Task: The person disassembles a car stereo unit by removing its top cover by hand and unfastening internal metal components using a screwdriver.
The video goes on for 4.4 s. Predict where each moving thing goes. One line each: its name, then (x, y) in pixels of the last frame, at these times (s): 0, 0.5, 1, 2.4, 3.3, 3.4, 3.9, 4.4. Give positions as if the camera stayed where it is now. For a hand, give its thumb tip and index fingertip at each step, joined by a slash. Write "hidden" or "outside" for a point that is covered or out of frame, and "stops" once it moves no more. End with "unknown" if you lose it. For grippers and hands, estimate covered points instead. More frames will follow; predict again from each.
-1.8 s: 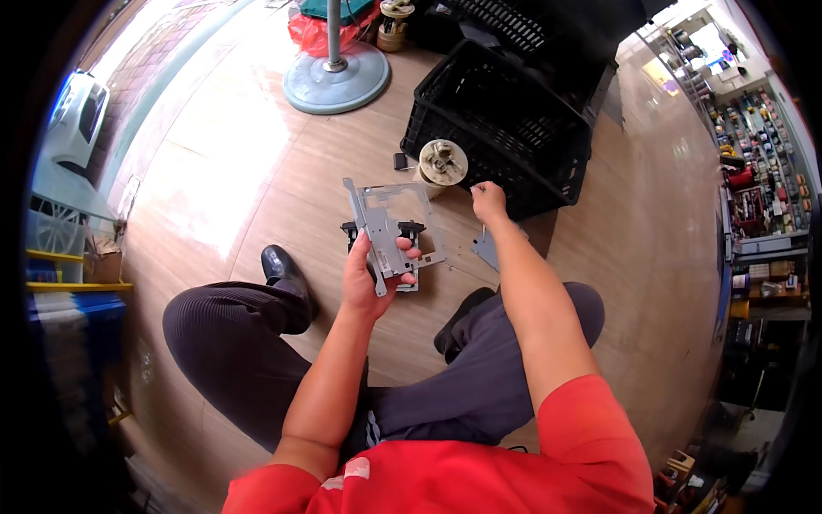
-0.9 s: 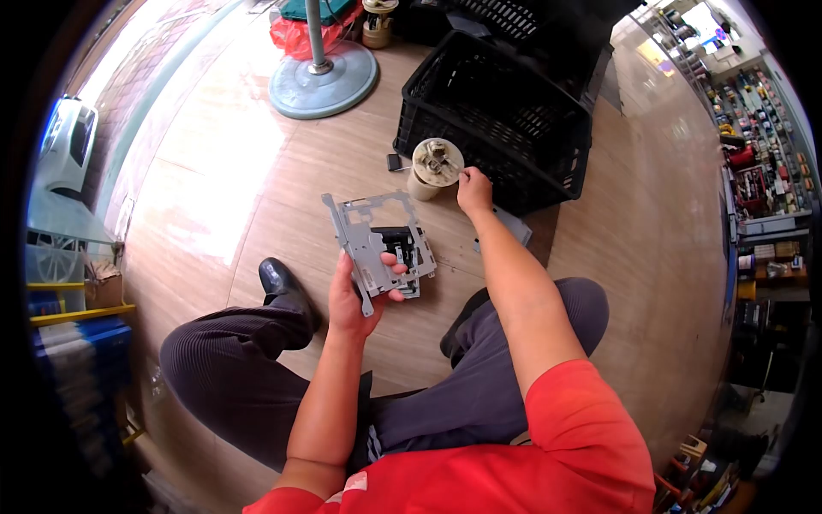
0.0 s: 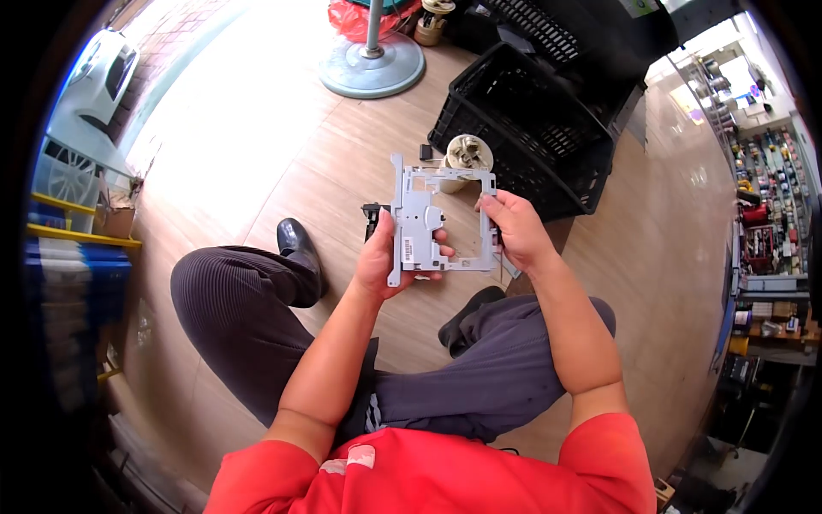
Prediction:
gray metal frame plate with large cutout: (433, 220) (439, 220) (450, 201) (575, 195) (487, 189) (489, 188) (532, 188) (478, 197)
small green-handled screwdriver: (500, 252) hidden hidden (537, 245) hidden hidden hidden hidden
left hand: (377, 207)/(432, 210) (395, 212)/(430, 217) (381, 207)/(420, 209) stops
right hand: (483, 196)/(476, 209) (494, 191)/(483, 206) (507, 176)/(494, 190) (585, 167)/(569, 183) (546, 166)/(525, 176) (548, 166)/(525, 176) (559, 169)/(536, 175) (534, 169)/(515, 179)

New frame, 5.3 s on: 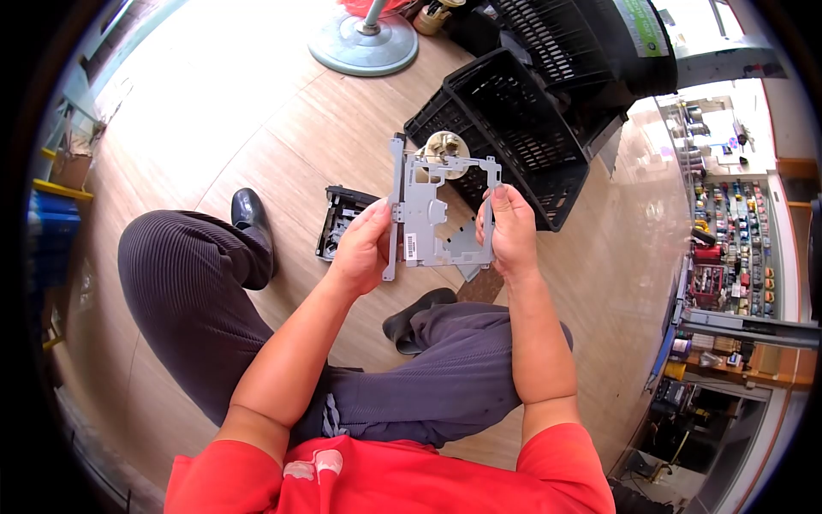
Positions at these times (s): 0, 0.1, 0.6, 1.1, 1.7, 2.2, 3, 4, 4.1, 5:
gray metal frame plate with large cutout: (437, 212) (435, 213) (436, 211) (434, 211) (433, 213) (427, 212) (422, 211) (418, 213) (418, 213) (381, 67)
long narrow metal bracket: (396, 209) (396, 210) (395, 210) (395, 211) (396, 208) (393, 199) (390, 197) (387, 200) (386, 200) (332, 51)
left hand: (384, 199)/(418, 197) (384, 200)/(418, 198) (387, 200)/(420, 196) (385, 199)/(419, 196) (385, 201)/(413, 198) (416, 225)/(415, 199) (402, 213)/(409, 197) (395, 214)/(402, 204) (394, 214)/(403, 206) (348, 68)/(358, 89)
right hand: (501, 185)/(485, 199) (501, 185)/(485, 199) (499, 185)/(483, 197) (495, 185)/(480, 200) (474, 192)/(478, 198) (467, 193)/(473, 202) (461, 195)/(464, 211) (467, 193)/(462, 197) (465, 194)/(464, 198) (501, 193)/(498, 194)

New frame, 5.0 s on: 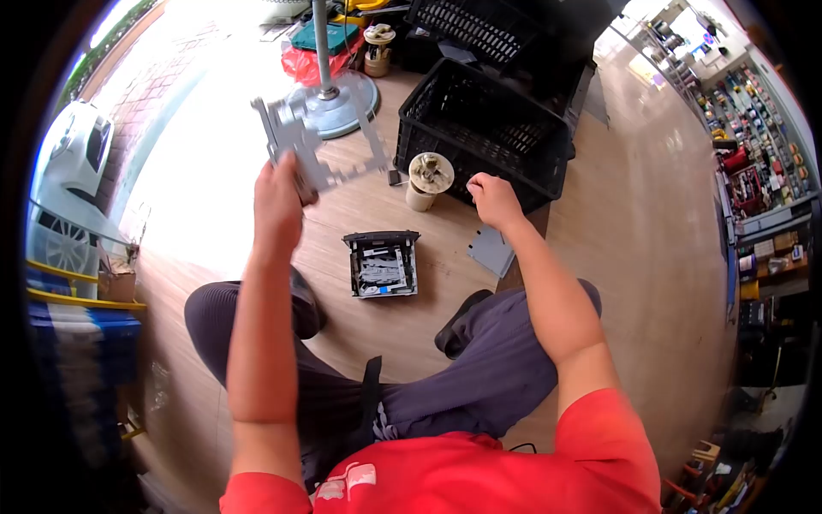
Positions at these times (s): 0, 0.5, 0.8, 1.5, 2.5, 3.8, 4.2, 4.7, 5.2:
gray metal frame plate with large cutout: (310, 139) (338, 131) (361, 162) (381, 175) (428, 200) (422, 254) (419, 252) stops
long narrow metal bracket: (274, 144) (304, 123) (333, 147) (357, 157) (406, 177) (411, 219) stops
left hand: (287, 151)/(304, 159) (318, 134)/(328, 140) (342, 160)/(348, 168) (365, 174)/(368, 173) (408, 194)/(411, 197) (413, 231)/(410, 231) (412, 227)/(406, 231) unknown
right hand: (471, 185)/(471, 187) (467, 186)/(467, 185) (455, 185)/(455, 185) (449, 184)/(446, 185) (444, 179)/(438, 171) (409, 217)/(409, 213) stops

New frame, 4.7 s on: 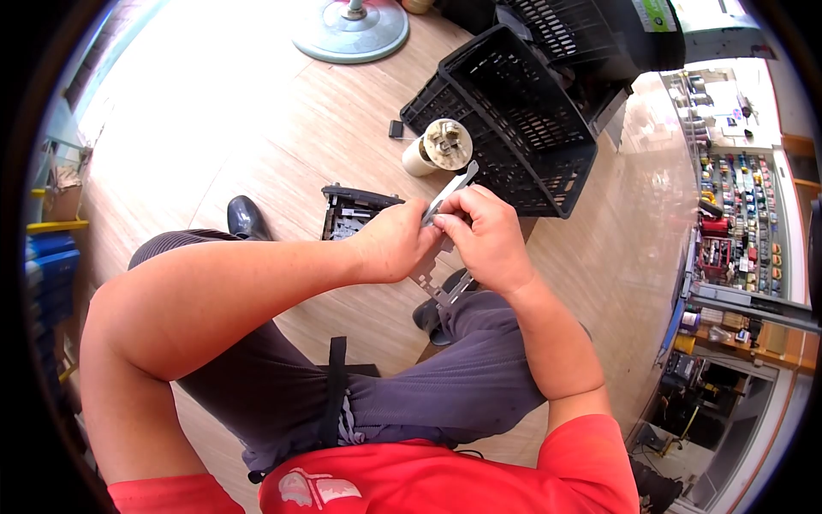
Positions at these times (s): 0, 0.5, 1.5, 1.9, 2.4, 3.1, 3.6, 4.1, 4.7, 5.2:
gray metal frame plate with large cutout: (437, 259) (439, 257) (462, 231) (462, 234) (462, 235) (461, 236) (455, 239) (452, 240) (447, 245) (445, 244)
long narrow metal bracket: (434, 212) (434, 212) (441, 197) (443, 200) (441, 200) (440, 201) (438, 204) stops
small green-handled screwdriver: hidden hidden (522, 207) (507, 206) (505, 205) (501, 207) (493, 210) (494, 210) (487, 214) (484, 214)
right hand: (445, 219)/(446, 213) (448, 218)/(448, 213) (515, 194)/(518, 185) (503, 199)/(499, 193) (492, 201)/(499, 191) (490, 202)/(497, 193) (481, 215)/(489, 194) (474, 211)/(488, 194) (474, 215)/(484, 198) (478, 220)/(480, 199)

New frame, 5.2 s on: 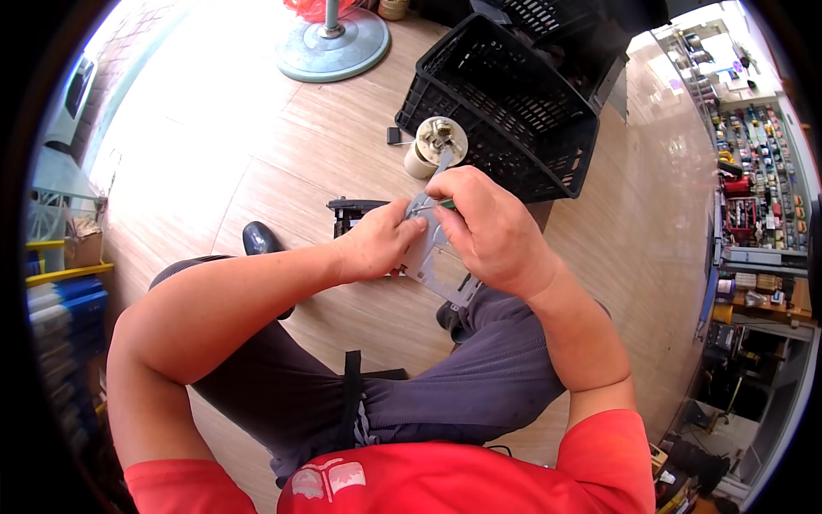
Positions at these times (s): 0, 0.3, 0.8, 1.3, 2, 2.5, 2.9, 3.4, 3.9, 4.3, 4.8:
gray metal frame plate with large cutout: (434, 240) (431, 245) (418, 255) (415, 252) stops
long narrow metal bracket: (416, 204) (417, 208) (409, 205) stops

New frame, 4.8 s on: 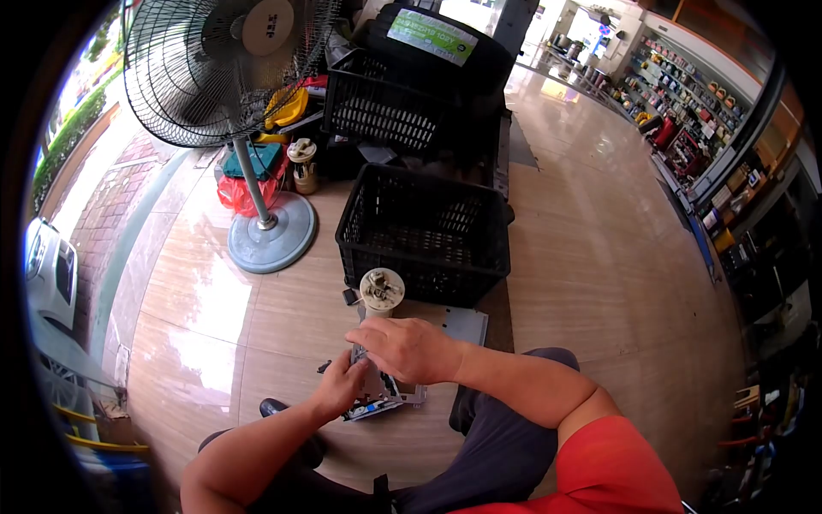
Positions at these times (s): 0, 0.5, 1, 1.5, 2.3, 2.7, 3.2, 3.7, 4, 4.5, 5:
gray metal frame plate with large cutout: (378, 380) (377, 377) (376, 374) (375, 373) (376, 372) (376, 370) (376, 369) stops
right hand: (374, 356)/(353, 334) (374, 356)/(357, 333) (374, 356)/(369, 346) (374, 353)/(361, 343) (374, 353)/(356, 338) stops

